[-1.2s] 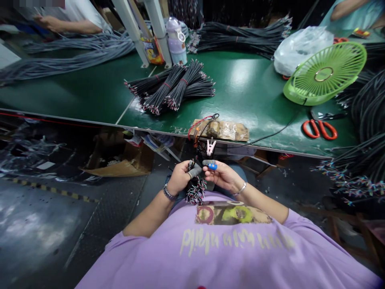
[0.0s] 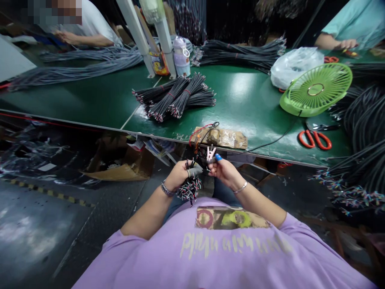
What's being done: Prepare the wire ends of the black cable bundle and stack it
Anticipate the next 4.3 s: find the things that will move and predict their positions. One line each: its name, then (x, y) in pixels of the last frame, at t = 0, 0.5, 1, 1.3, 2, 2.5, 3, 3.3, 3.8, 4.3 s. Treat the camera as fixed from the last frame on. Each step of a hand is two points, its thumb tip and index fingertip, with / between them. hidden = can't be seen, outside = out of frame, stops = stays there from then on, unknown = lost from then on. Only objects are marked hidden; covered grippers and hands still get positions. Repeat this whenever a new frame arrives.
black cable bundle with red band: (191, 181) (192, 172) (191, 177) (193, 181) (191, 174) (194, 174) (192, 178) (192, 181) (187, 171) (189, 169)
left hand: (203, 171)/(201, 171) (205, 163)/(203, 163) (204, 167)/(202, 167) (205, 172)/(203, 171) (203, 165)/(201, 162) (206, 166)/(204, 165) (204, 170)/(202, 169) (204, 174)/(202, 173) (201, 164)/(200, 164) (203, 162)/(202, 164)
right hand: (214, 154)/(211, 162) (214, 143)/(208, 151) (217, 146)/(209, 156) (208, 170)/(210, 171) (212, 145)/(207, 154) (212, 147)/(208, 151) (213, 151)/(208, 161) (208, 166)/(213, 168) (213, 145)/(207, 153) (212, 145)/(208, 150)

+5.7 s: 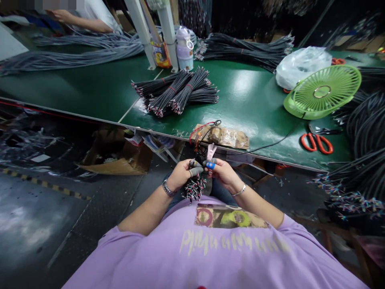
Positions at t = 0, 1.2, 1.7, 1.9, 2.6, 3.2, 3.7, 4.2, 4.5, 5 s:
black cable bundle with red band: (195, 181) (192, 185) (186, 172) (188, 170) (193, 178) (194, 183) stops
left hand: (205, 171)/(201, 170) (204, 177)/(202, 173) (202, 163)/(200, 162) (204, 161)/(201, 161) (206, 168)/(201, 169) (207, 175)/(203, 173) (207, 173)/(200, 170) stops
right hand: (207, 164)/(207, 165) (205, 170)/(207, 171) (216, 147)/(208, 156) (215, 143)/(206, 151) (214, 153)/(209, 161) (203, 169)/(205, 168) (210, 163)/(208, 166) (210, 166)/(207, 166) stops

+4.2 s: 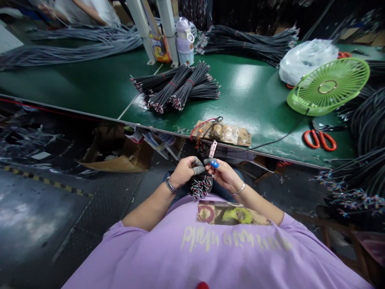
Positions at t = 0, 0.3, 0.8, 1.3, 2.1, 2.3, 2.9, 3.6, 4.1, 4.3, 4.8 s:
black cable bundle with red band: (200, 181) (200, 182) (198, 181) (197, 180) (190, 182) (191, 182) (190, 181) (189, 186) (186, 173) (189, 169) (194, 167)
left hand: (209, 170)/(201, 167) (208, 170)/(200, 167) (208, 170)/(200, 167) (208, 170)/(201, 167) (206, 170)/(201, 171) (206, 171)/(201, 171) (205, 168)/(201, 169) (206, 178)/(202, 175) (203, 164)/(201, 162) (204, 160)/(201, 158) (208, 160)/(205, 159)
right hand: (211, 163)/(208, 163) (210, 166)/(209, 163) (210, 165)/(208, 163) (211, 164)/(208, 163) (209, 161)/(207, 165) (209, 162)/(207, 165) (209, 163)/(207, 162) (205, 172)/(208, 174) (215, 147)/(209, 155) (217, 145)/(211, 154) (215, 141)/(208, 147)

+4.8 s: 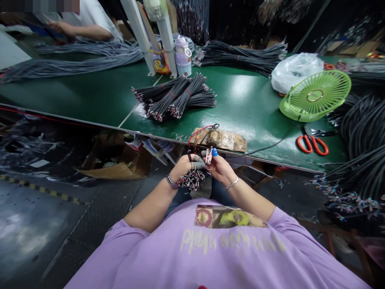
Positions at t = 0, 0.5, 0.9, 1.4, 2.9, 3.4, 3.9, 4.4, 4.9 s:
black cable bundle with red band: (192, 173) (191, 181) (191, 188) (191, 189) (185, 178) (188, 176) (188, 182) (191, 189) (190, 187)
left hand: (206, 166)/(202, 165) (205, 171)/(201, 171) (206, 179)/(199, 183) (206, 180)/(201, 175) (199, 164)/(198, 163) (202, 164)/(199, 164) (202, 170)/(198, 170) (205, 180)/(202, 180) (204, 176)/(201, 172)
right hand: (212, 147)/(205, 153) (217, 153)/(208, 161) (206, 171)/(205, 168) (204, 171)/(205, 171) (215, 146)/(207, 154) (214, 146)/(207, 153) (218, 153)/(209, 161) (203, 176)/(202, 169) (205, 171)/(205, 169)

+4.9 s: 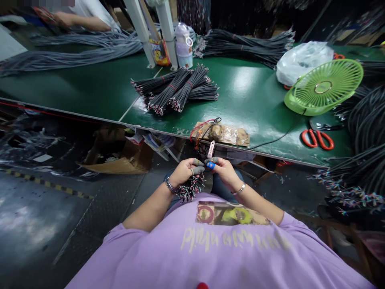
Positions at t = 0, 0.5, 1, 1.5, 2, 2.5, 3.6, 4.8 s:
right hand: (207, 166)/(207, 163) (212, 162)/(209, 161) (211, 161)/(209, 161) (210, 163)/(209, 162) (212, 159)/(208, 162) (210, 165)/(209, 163) (210, 152)/(206, 156) (217, 140)/(207, 147)

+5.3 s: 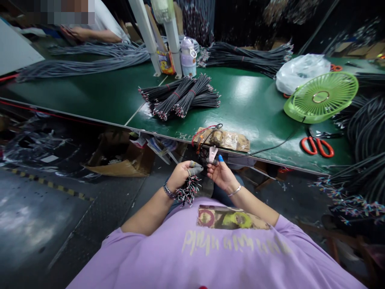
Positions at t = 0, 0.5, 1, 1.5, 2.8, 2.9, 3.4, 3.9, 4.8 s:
black cable bundle with red band: (189, 183) (161, 177) (128, 182) (122, 184) (187, 143) (187, 141) (209, 122) (192, 124) (118, 99)
left hand: (201, 170)/(200, 168) (145, 153)/(157, 159) (90, 159)/(111, 166) (74, 162)/(97, 170) (189, 160)/(189, 141) (185, 156)/(189, 142) (191, 138)/(196, 131) (191, 125)/(195, 126) (118, 109)/(115, 105)
right hand: (219, 155)/(211, 162) (202, 178)/(200, 177) (203, 182)/(198, 180) (200, 186)/(195, 184) (182, 165)/(181, 161) (185, 164)/(183, 160) (208, 130)/(201, 133) (190, 129)/(187, 136) (238, 119)/(237, 119)

